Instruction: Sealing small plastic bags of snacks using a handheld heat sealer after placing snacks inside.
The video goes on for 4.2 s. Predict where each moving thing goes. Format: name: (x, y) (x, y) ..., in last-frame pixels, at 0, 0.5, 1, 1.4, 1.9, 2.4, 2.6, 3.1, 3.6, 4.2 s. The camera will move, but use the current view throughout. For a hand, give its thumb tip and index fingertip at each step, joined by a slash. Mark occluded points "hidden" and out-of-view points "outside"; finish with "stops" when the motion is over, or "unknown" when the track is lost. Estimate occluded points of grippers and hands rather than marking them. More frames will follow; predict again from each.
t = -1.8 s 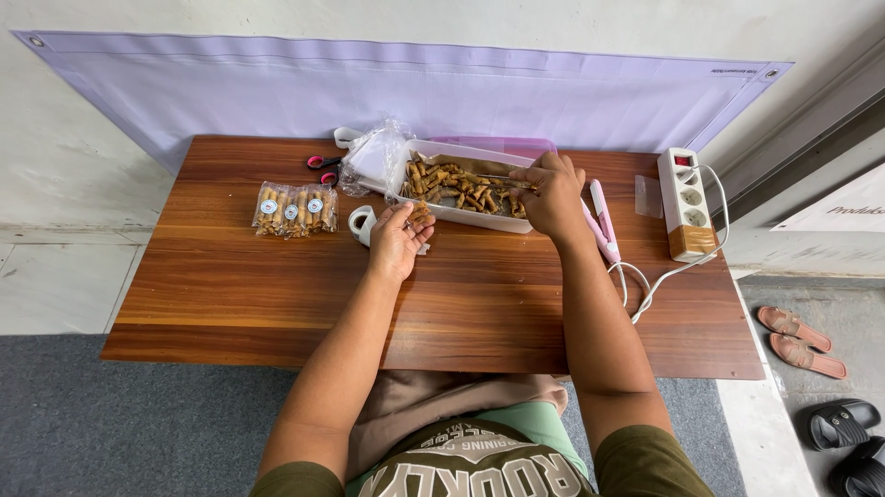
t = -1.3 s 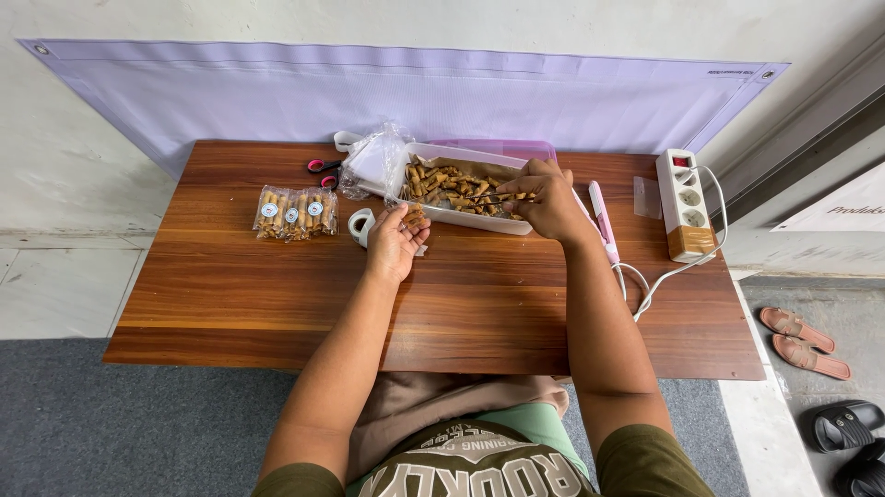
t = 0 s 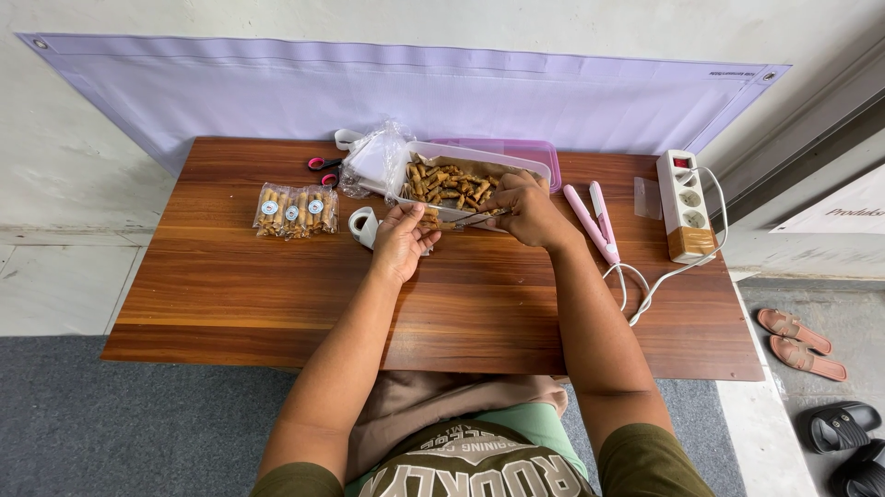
small metal tongs: (478, 217) (499, 207) (519, 181) (504, 210) (511, 189) (510, 192) (513, 187) (490, 184) (474, 193) (468, 199)
left hand: (423, 202)/(418, 208) (414, 200)/(414, 207) (409, 197)/(409, 207) (408, 198)/(409, 207) (409, 199)/(410, 207) (410, 199)/(409, 208) (407, 198)/(407, 207) (397, 196)/(399, 208) stops
right hand: (482, 227)/(479, 212) (505, 215)/(501, 198) (519, 195)/(524, 176) (506, 216)/(506, 206) (517, 198)/(517, 187) (524, 200)/(522, 192) (526, 196)/(525, 188) (499, 193)/(501, 182) (484, 198)/(487, 192) (475, 203)/(478, 194)

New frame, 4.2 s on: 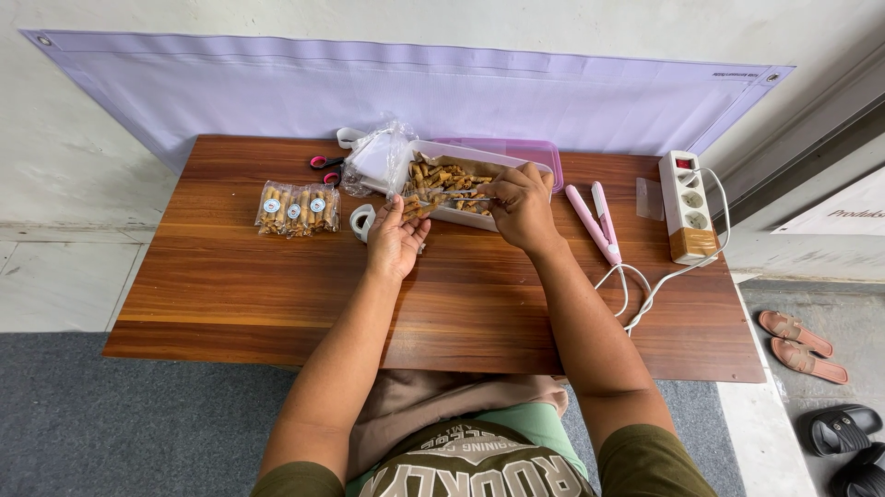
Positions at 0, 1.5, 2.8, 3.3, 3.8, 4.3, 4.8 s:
small metal tongs: (470, 197) (459, 201) (494, 201) (503, 197) (491, 200) (485, 196) (484, 198)
right hand: (477, 202)/(480, 192) (470, 204)/(473, 201) (499, 208)/(499, 197) (512, 202)/(512, 193) (492, 207)/(493, 198) (491, 195)/(492, 190) (495, 199)/(492, 192)

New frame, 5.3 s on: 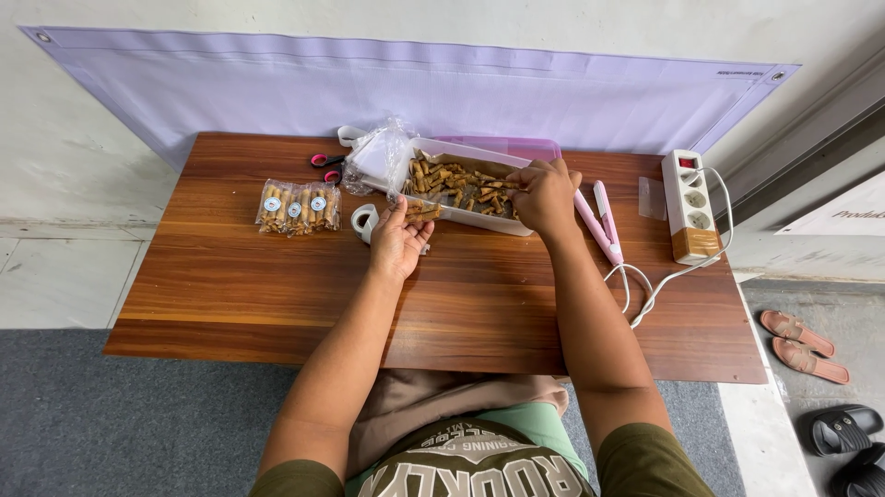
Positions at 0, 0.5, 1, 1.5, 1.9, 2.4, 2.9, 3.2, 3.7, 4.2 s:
small clear plastic snack bag: (422, 211) (418, 210) (422, 213) (428, 213) (431, 214) (425, 213) (422, 210) (422, 211) (425, 210) (451, 218)
small metal tongs: (505, 186) (494, 195) (475, 201) (462, 203) (460, 203) (469, 199) (510, 199) (508, 203) (517, 206) (529, 209)
left hand: (402, 192)/(404, 204) (398, 192)/(400, 203) (403, 193)/(405, 205) (409, 196)/(409, 207) (417, 198)/(411, 208) (412, 197)/(408, 207) (406, 194)/(405, 206) (407, 194)/(405, 205) (408, 196)/(406, 205) (439, 207)/(428, 210)
right hand: (511, 197)/(511, 184) (500, 206)/(499, 191) (478, 212)/(479, 198) (474, 212)/(476, 200) (472, 212)/(473, 200) (480, 214)/(479, 195) (517, 205)/(521, 197) (519, 209)/(520, 205) (475, 213)/(482, 200) (469, 207)/(468, 210)

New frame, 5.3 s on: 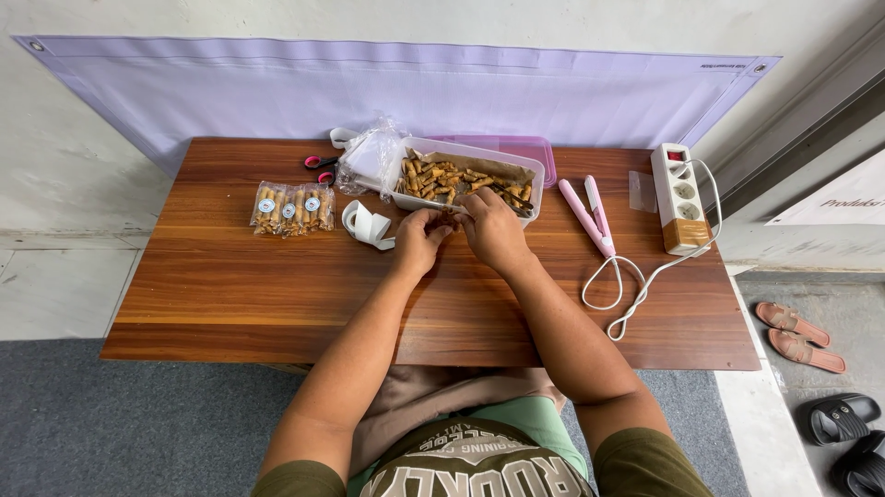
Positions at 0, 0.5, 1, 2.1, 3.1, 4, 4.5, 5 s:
small clear plastic snack bag: (444, 221) (442, 221) (447, 219) (453, 223) (452, 221) (463, 241) (464, 242) (455, 234)
pink handheld heat sealer: (590, 218) (590, 218) (590, 218) (592, 210) (481, 183) (484, 203) stops
left hand: (451, 225)/(446, 218) (456, 227)/(441, 215) (456, 227)/(433, 215) (583, 227)/(584, 224) (464, 229)/(446, 214) (477, 248)/(470, 236) (472, 238)/(465, 234) (459, 230)/(454, 224)
right hand: (458, 215)/(462, 205) (460, 221)/(462, 201) (470, 224)/(469, 195) (581, 233)/(598, 223) (474, 212)/(486, 189) (470, 240)/(485, 212) stops

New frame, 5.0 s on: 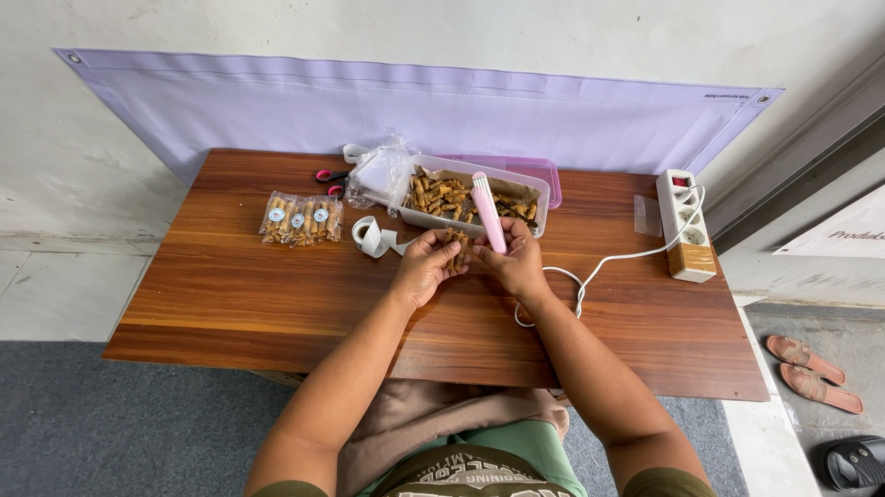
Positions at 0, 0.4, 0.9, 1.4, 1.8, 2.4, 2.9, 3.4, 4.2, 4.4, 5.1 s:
small clear plastic snack bag: (456, 248) (447, 245) (447, 245) (444, 251) (450, 250) (464, 263) (461, 251) (461, 245) (439, 239) stops
pink handheld heat sealer: (489, 215) (494, 214) (485, 225) (482, 237) (487, 218) (491, 217) (497, 214) (494, 211) (478, 238) stops
left hand: (460, 245)/(456, 239) (450, 241)/(445, 235) (451, 242)/(445, 234) (454, 245)/(449, 235) (455, 248)/(452, 239) (467, 261)/(467, 242) (461, 251)/(459, 235) (457, 247)/(451, 233) (447, 244)/(441, 226) stops

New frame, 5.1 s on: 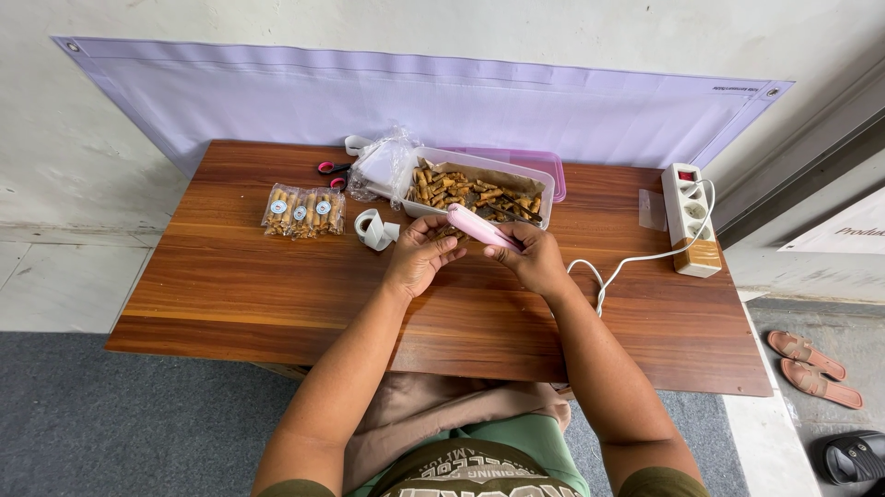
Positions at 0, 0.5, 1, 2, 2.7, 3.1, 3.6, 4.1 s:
pink handheld heat sealer: (483, 229) (483, 229) (475, 237) (467, 243) (468, 244) (468, 244) (468, 244) (476, 235)

